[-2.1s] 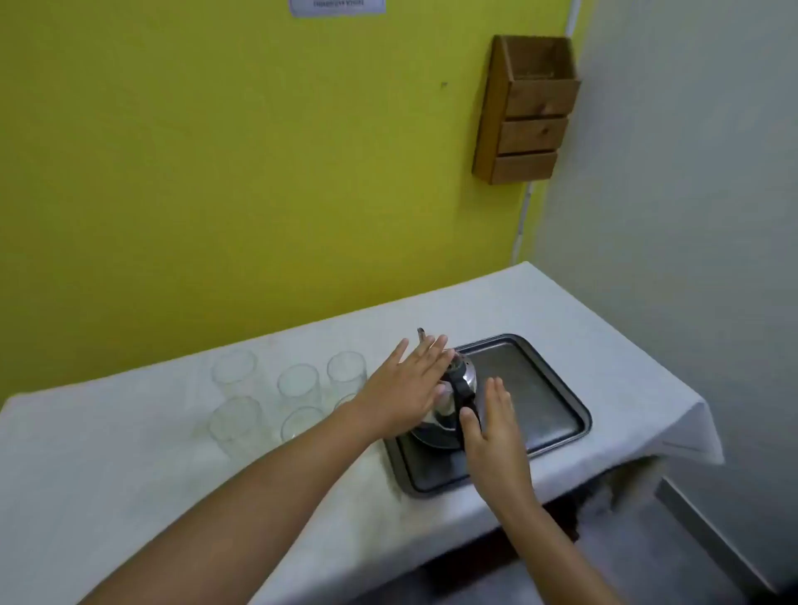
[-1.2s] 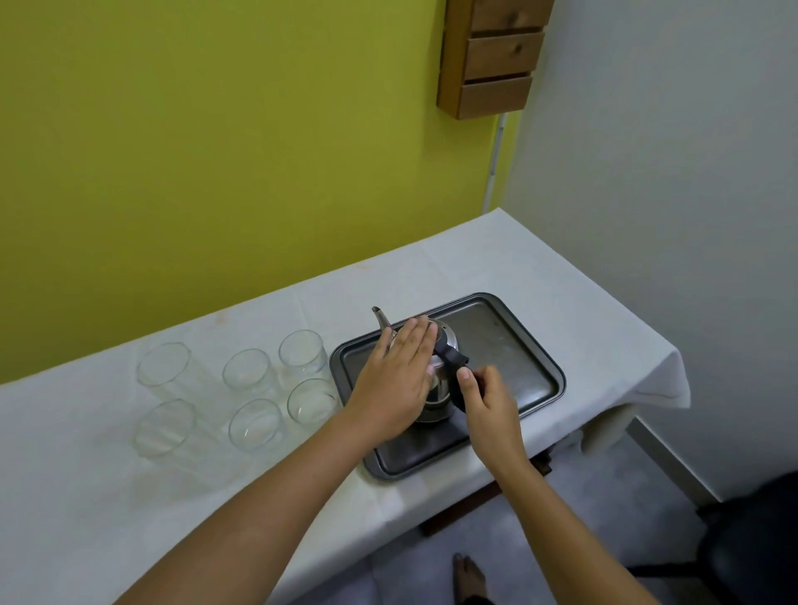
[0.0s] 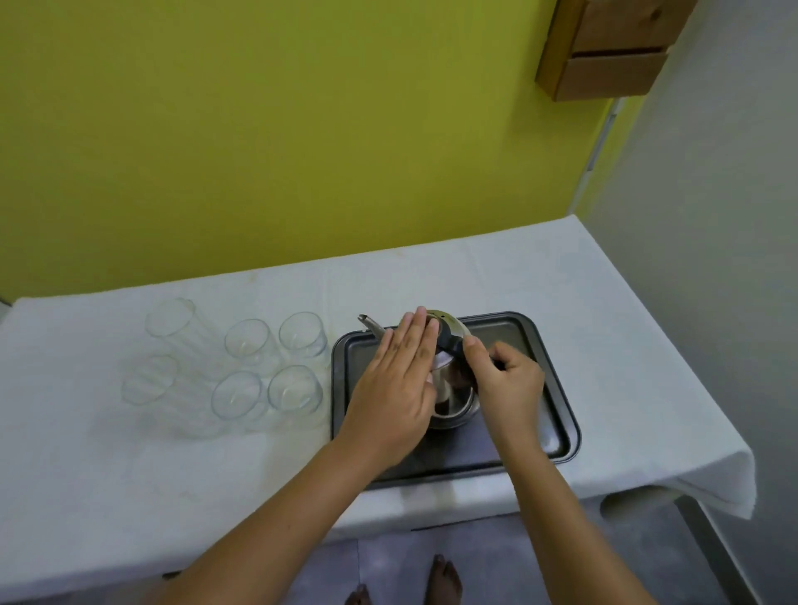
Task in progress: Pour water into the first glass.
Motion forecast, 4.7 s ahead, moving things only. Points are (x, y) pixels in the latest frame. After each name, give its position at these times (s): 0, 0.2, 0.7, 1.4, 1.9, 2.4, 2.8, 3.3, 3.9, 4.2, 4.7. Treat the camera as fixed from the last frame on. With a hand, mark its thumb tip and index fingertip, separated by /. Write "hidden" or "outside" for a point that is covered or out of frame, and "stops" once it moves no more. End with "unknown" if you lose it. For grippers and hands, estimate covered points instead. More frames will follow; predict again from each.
steel kettle with black handle: (436, 371) (408, 340) (269, 309) (225, 316) (223, 311) (222, 305) stops
left hand: (425, 372)/(429, 318) (401, 334)/(403, 274) (260, 284)/(256, 229) (205, 297)/(193, 249) (196, 296)/(178, 251) (190, 294)/(168, 253) (194, 295)/(167, 255) (191, 290)/(165, 250) (195, 293)/(164, 257) (196, 294)/(160, 257) (194, 293)/(155, 256)
right hand: (467, 339)/(487, 382) (446, 296)/(468, 341) (308, 242)/(327, 276) (221, 247)/(284, 279) (212, 244)/(276, 271) (210, 240)/(267, 266) (207, 238)/(258, 266) (202, 232)/(258, 259) (193, 238)/(246, 262) (188, 238)/(241, 261) (183, 235)/(237, 255)

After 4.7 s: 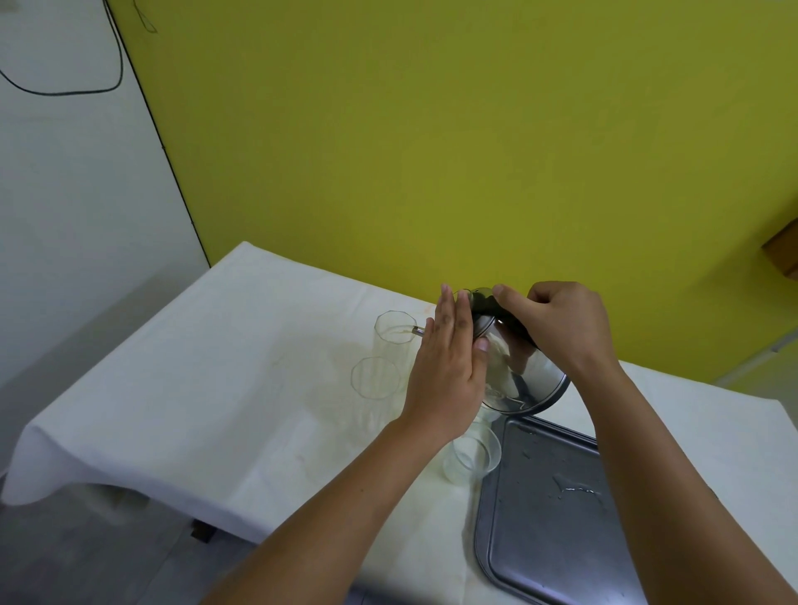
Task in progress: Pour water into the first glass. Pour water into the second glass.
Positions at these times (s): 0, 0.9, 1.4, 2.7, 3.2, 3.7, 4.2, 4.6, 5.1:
steel kettle with black handle: (511, 354) (509, 356) (505, 359) (579, 429) (574, 431) (573, 430) (573, 424) (567, 417) (578, 434)
left hand: (481, 335)/(462, 289) (485, 335)/(470, 287) (493, 333)/(482, 286) (562, 396)/(551, 344) (548, 398)/(539, 347) (542, 399)/(531, 350) (553, 394)/(547, 343) (563, 391)/(563, 341) (578, 409)/(580, 359)
right hand: (499, 284)/(542, 323) (507, 287)/(540, 329) (521, 294)/(552, 337) (599, 353)/(610, 399) (584, 355)/(611, 401) (576, 354)/(609, 401) (592, 354)/(609, 400) (608, 360)/(607, 401) (620, 379)/(628, 414)

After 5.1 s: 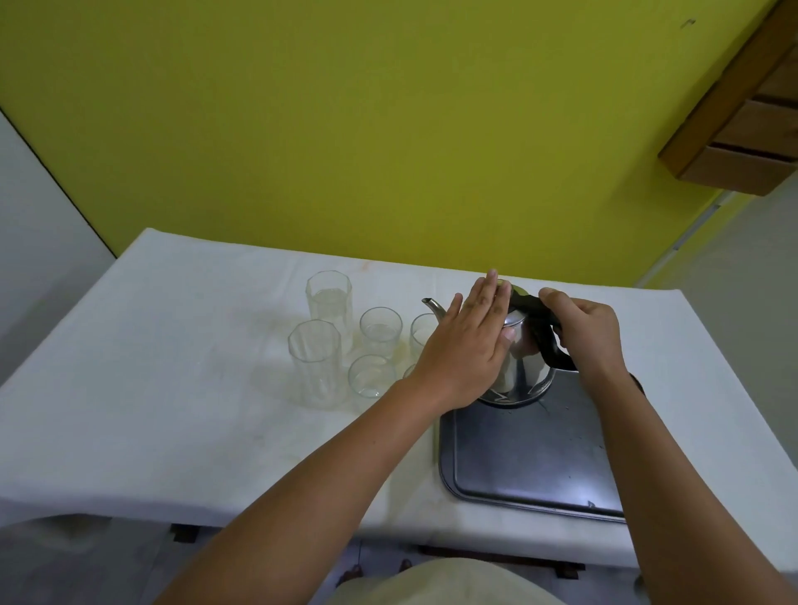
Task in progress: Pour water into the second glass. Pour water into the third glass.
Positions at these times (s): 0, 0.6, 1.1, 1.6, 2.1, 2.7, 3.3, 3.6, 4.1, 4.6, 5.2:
steel kettle with black handle: (511, 349) (549, 363) (553, 359) (552, 354) (540, 362) (527, 334) (416, 332) (410, 337) (423, 336) (427, 326) (430, 320)
left hand: (507, 327)/(504, 281) (522, 345)/(508, 302) (523, 344)/(505, 299) (523, 341)/(503, 296) (529, 341)/(522, 298) (549, 315)/(523, 259) (401, 316)/(367, 265) (382, 329)/(351, 276) (396, 329)/(360, 279) (398, 324)/(356, 278) (400, 317)/(354, 275)
right hand: (541, 292)/(552, 322) (549, 298)/(584, 338) (546, 292)/(585, 327) (543, 288)/(572, 325) (560, 304)/(580, 346) (566, 273)/(564, 310) (414, 256)/(451, 296) (392, 254)/(443, 291) (402, 258)/(450, 288) (388, 252)/(440, 275) (385, 245)/(445, 264)

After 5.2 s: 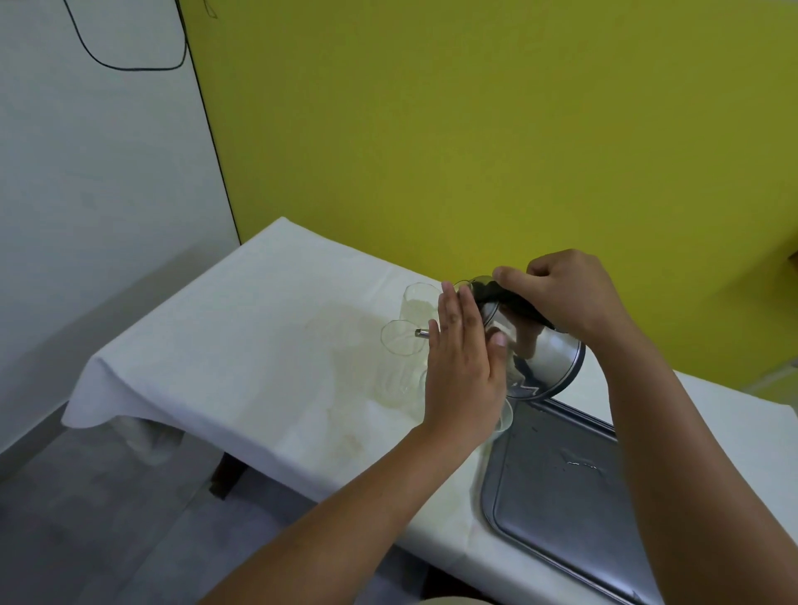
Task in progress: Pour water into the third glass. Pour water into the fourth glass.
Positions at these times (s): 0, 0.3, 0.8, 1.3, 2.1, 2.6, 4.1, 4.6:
steel kettle with black handle: (521, 342) (520, 334) (516, 332) (519, 333) (516, 328) (515, 325) (521, 348) (565, 370)
left hand: (497, 330)/(463, 286) (496, 328)/(461, 283) (496, 317)/(462, 274) (500, 324)/(463, 281) (494, 325)/(450, 285) (494, 325)/(448, 285) (514, 332)/(487, 288) (542, 358)/(513, 311)
right hand: (497, 267)/(546, 298) (491, 264)/(542, 289) (497, 260)/(543, 286) (494, 264)/(540, 288) (477, 262)/(532, 284) (474, 260)/(528, 281) (522, 281)/(562, 314) (546, 296)/(580, 330)

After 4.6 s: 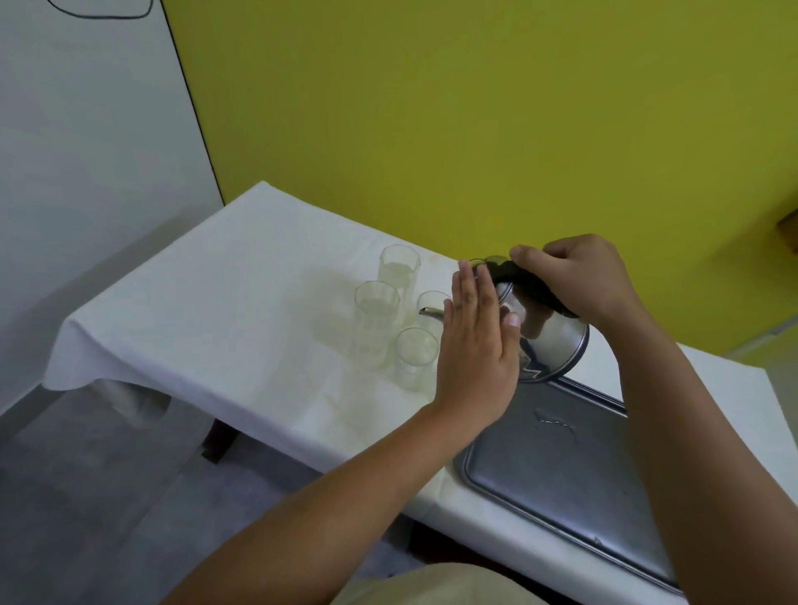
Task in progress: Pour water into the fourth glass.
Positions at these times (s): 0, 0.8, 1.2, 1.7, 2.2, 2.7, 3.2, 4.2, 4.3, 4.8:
steel kettle with black handle: (530, 323) (548, 348) (539, 344) (553, 353) (572, 362) (597, 374) (584, 371) (566, 364) (565, 366) (557, 369)
left hand: (507, 310)/(480, 265) (514, 350)/(482, 306) (507, 345)/(471, 301) (527, 339)/(501, 293) (557, 344)/(535, 296) (578, 373)/(532, 328) (566, 383)/(517, 333) (542, 380)/(497, 341) (550, 385)/(494, 343) (542, 389)/(481, 348)
right hand: (514, 248)/(548, 285) (510, 281)/(565, 304) (497, 277)/(551, 299) (535, 280)/(577, 311) (571, 287)/(589, 327) (562, 307)/(618, 335) (542, 313)/(594, 335) (514, 315)/(567, 330) (514, 316)/(565, 331) (504, 319)/(553, 332)

